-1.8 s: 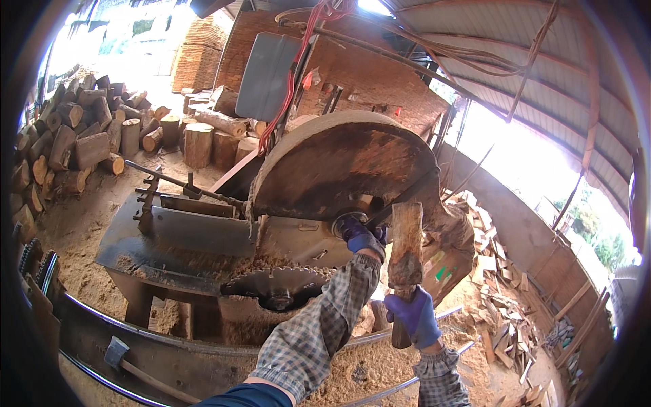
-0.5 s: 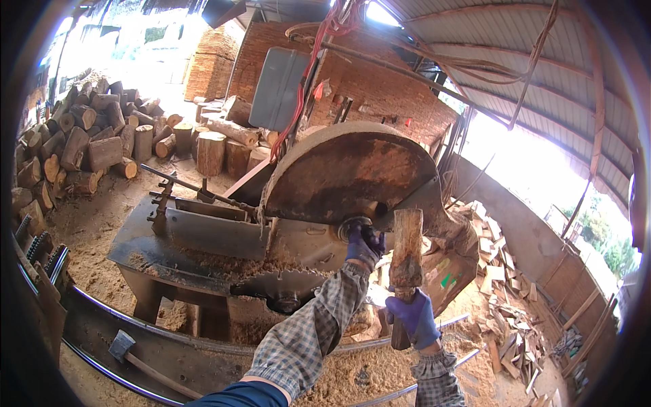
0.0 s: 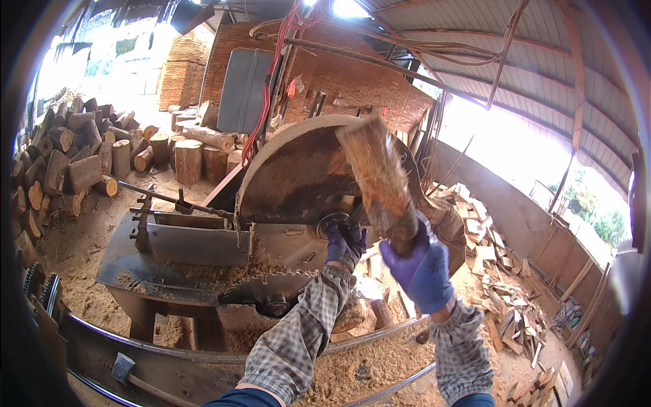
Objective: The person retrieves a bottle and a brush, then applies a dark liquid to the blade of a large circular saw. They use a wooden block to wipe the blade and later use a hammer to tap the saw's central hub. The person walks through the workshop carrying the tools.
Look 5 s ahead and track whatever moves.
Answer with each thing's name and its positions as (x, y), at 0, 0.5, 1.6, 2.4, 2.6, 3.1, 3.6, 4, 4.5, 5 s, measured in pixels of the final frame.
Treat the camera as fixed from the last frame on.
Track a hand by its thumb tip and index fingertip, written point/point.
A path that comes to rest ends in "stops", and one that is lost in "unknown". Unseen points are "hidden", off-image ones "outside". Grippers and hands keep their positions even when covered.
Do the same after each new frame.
wooden club mallet: (381, 188) (423, 284) (384, 296) (369, 231) (336, 241) (141, 328) (443, 217) (400, 147) (426, 209) (408, 227)
long black ring wrench: (356, 212) (381, 227) (357, 196) (302, 196) (346, 180) (351, 181) (378, 191) (364, 205) (372, 198) (373, 196)
right hand: (383, 242)/(403, 212) (413, 308)/(415, 315) (375, 320)/(374, 324) (363, 282)/(363, 270) (348, 301)/(358, 275) (225, 298)/(213, 258) (432, 266)/(444, 255) (418, 223)/(449, 175) (421, 248)/(431, 244) (400, 248)/(398, 256)

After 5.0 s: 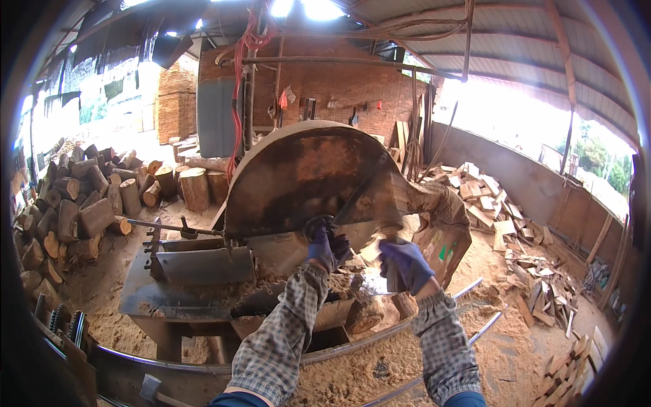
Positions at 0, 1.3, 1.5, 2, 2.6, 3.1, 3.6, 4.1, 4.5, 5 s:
wooden club mallet: (390, 219) (285, 265) (197, 243) (413, 227) (405, 313) (276, 402) outside outside outside (238, 397)
long black ring wrench: (358, 193) (340, 184) (335, 182) (364, 195) (322, 368) outside outside outside outside outside
left hand: (318, 221)/(333, 230) (320, 219)/(333, 230) (314, 219)/(326, 229) (327, 216)/(335, 226) (282, 327)/(292, 334) (244, 395)/(258, 400) (222, 406)/(209, 403) (214, 402)/(210, 400) outside outside
right hand: (384, 241)/(384, 249) (314, 313)/(325, 281) (256, 288)/(259, 253) (413, 276)/(426, 263) (404, 347)/(401, 342) outside outside outside outside outside/(269, 406)

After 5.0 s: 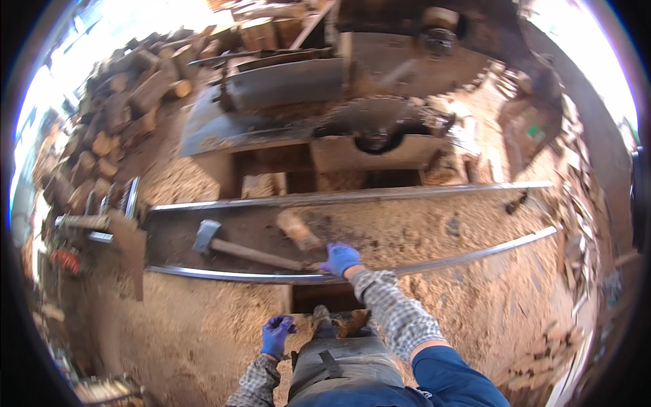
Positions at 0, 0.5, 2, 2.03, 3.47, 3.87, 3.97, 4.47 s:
wooden club mallet: (303, 234) (329, 227) hidden hidden hidden hidden hidden hidden
long black ring wrench: (317, 265) (320, 246) hidden hidden hidden hidden hidden hidden
dark oil can with thin spout: (514, 206) (514, 206) (561, 198) (565, 197) (533, 85) (517, 52) (513, 47) (484, 26)
left hand: (287, 319)/(289, 320) (359, 260)/(358, 260) (555, 210)/(552, 202) (559, 209)/(556, 202) (536, 92)/(531, 90) (521, 58)/(518, 57) (516, 52)/(513, 51) (487, 30)/(484, 28)
right hand: (321, 264)/(330, 250) (421, 307)/(420, 298) (576, 227)/(572, 228) (579, 221)/(575, 222) (543, 96)/(541, 95) (535, 95)/(534, 95) (529, 92)/(528, 93) (490, 31)/(489, 31)

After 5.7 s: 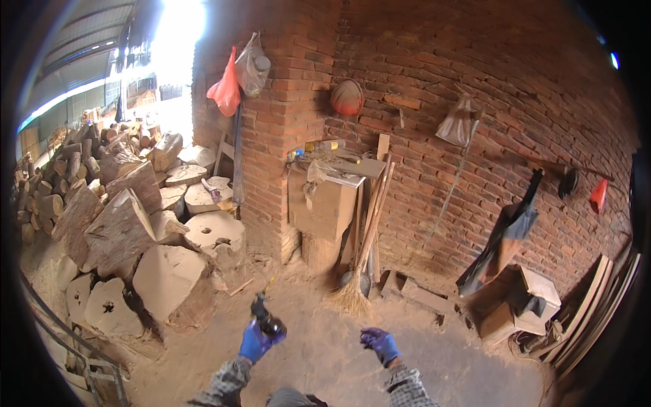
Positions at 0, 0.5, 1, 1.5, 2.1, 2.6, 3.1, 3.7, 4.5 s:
dark oil can with thin spout: (267, 318) (310, 158) (311, 154) (311, 154) (311, 154) hidden hidden hidden hidden
left hand: (268, 320)/(271, 320) (319, 169)/(315, 162) (316, 159)/(307, 152) (295, 185)/(289, 178) (240, 365)/(242, 339) unknown
right hand: (366, 337)/(363, 333) (363, 234)/(360, 233) (350, 158)/(348, 157) (340, 156)/(340, 157) (252, 198)/(223, 221) (163, 399)/outside unknown

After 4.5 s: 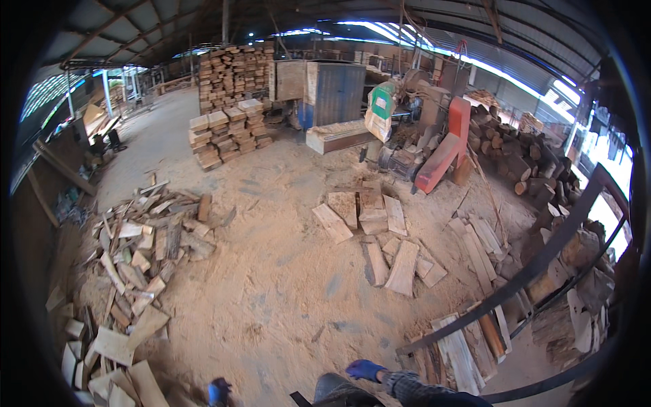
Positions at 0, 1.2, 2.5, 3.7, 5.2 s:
long black ring wrench: hidden hidden (383, 96) (402, 110) (423, 83)
left hand: (224, 379)/(225, 376) (238, 165)/(240, 165) (297, 124)/(298, 127) (359, 113)/(359, 114) (425, 95)/(426, 96)
right hand: (346, 372)/(348, 373) (303, 191)/(305, 196) (347, 116)/(352, 118) (398, 124)/(399, 127) (421, 96)/(421, 97)

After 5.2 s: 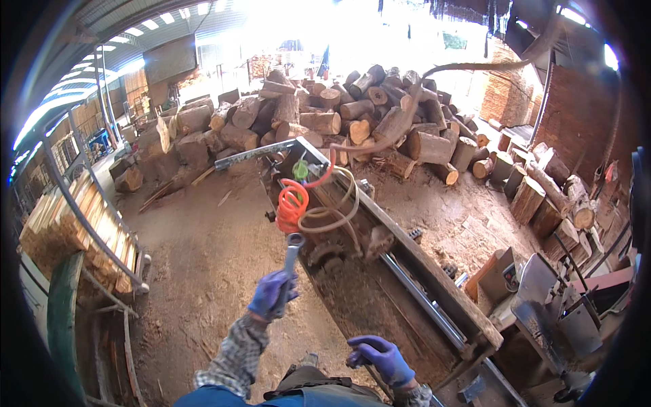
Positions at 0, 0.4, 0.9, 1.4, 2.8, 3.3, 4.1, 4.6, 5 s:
wooden club mallet: outside outside outside outside outside (478, 393) outside (375, 401) (331, 370)
long black ring wrench: (288, 270) (262, 179) (303, 168) hidden hidden hidden hidden hidden hidden
axe with wooden handle: outside outside outside outside outside outside (467, 405) outside (489, 395)
left hand: (288, 274)/(297, 275) (269, 201)/(271, 204) (301, 174)/(299, 176) (359, 205)/(362, 204) outside outside outside outside (332, 394)/(329, 378)
right hand: (364, 346)/(355, 343) (366, 344)/(360, 344) (395, 362)/(391, 363) outside outside outside outside outside outside

